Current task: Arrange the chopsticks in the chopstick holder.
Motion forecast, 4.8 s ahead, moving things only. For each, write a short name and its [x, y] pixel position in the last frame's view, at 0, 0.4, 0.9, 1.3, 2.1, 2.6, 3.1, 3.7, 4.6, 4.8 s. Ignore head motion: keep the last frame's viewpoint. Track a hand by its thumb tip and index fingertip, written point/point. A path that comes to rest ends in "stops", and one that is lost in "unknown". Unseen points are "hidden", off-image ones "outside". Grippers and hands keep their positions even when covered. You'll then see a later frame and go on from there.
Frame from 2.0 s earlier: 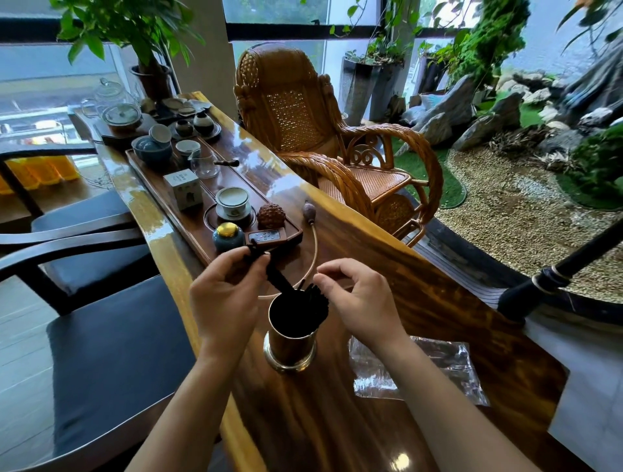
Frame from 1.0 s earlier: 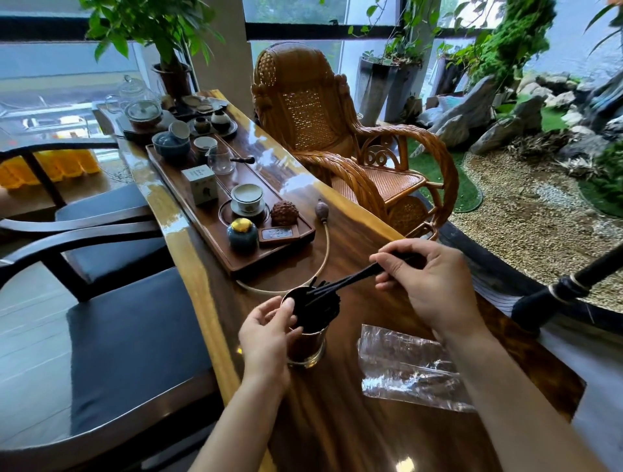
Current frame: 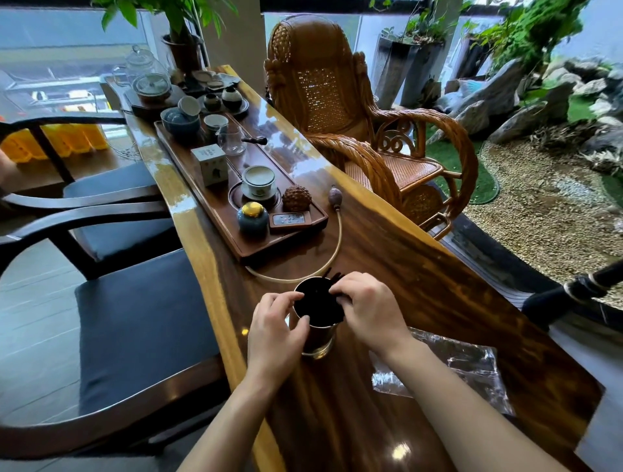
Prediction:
bunch of black chopsticks: [321, 301] [328, 296] [326, 295] [330, 294] [318, 285] [317, 289] stops
left hand: [307, 315]/[302, 292] [316, 311]/[309, 289] [311, 301]/[309, 289] [320, 300]/[315, 266] [311, 292]/[314, 283] [304, 296]/[287, 270] [295, 285]/[294, 274] [297, 298]/[294, 278] [299, 300]/[296, 284] [302, 300]/[299, 280]
right hand: [345, 298]/[333, 291] [366, 317]/[367, 303] [337, 311]/[349, 292] [329, 306]/[337, 287] [315, 295]/[316, 284] [334, 293]/[341, 275] [330, 280]/[327, 274] [337, 284]/[326, 276] [346, 322]/[331, 304] [342, 338]/[324, 309]

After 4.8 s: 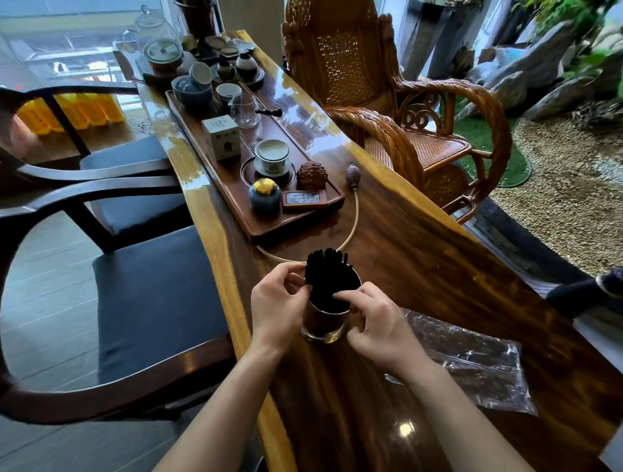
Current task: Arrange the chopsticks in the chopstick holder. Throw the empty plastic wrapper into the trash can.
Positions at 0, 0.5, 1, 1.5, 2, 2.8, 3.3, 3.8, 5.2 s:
left hand: [314, 285]/[311, 264] [319, 298]/[306, 260] [327, 299]/[298, 256] [316, 290]/[313, 260] [316, 277]/[314, 270] [313, 267]/[313, 256] [312, 272]/[313, 258] [312, 281]/[304, 270] [390, 388]/[357, 348]
right hand: [355, 326]/[337, 295] [339, 289]/[335, 274] [369, 302]/[355, 280] [319, 282]/[320, 269] [320, 273]/[322, 249] [342, 266]/[342, 258] [333, 268]/[336, 254] [348, 275]/[354, 254] [430, 350]/[421, 325]

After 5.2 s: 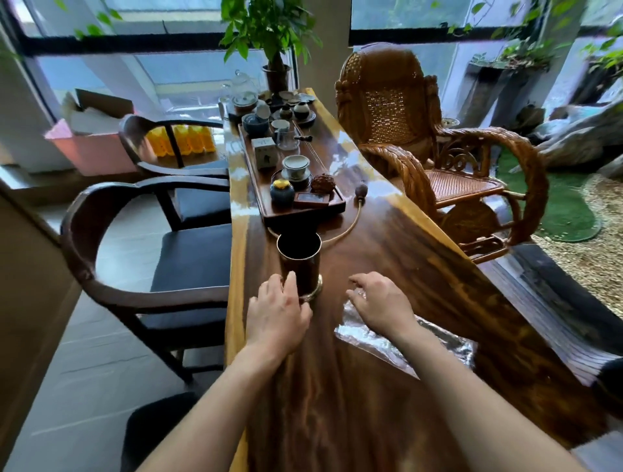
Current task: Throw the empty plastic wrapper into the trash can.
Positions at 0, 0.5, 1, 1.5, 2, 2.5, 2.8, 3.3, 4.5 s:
clear plastic wrapper: [405, 341] [398, 337] [395, 350] [361, 337] [317, 344] [302, 387] [283, 370] [233, 368] [141, 412]
left hand: [308, 301]/[293, 273] [365, 358]/[350, 350] [377, 349]/[375, 351] [333, 319]/[336, 315] [267, 334]/[279, 313] [227, 332]/[255, 339] [252, 367]/[244, 338] [190, 383]/[179, 359] [112, 428]/[96, 418]
right hand: [352, 291]/[354, 278] [421, 338]/[425, 327] [422, 341]/[427, 328] [387, 333]/[383, 330] [351, 322]/[342, 316] [318, 337]/[324, 335] [307, 329]/[312, 308] [260, 347]/[263, 323] [236, 320]/[245, 299]

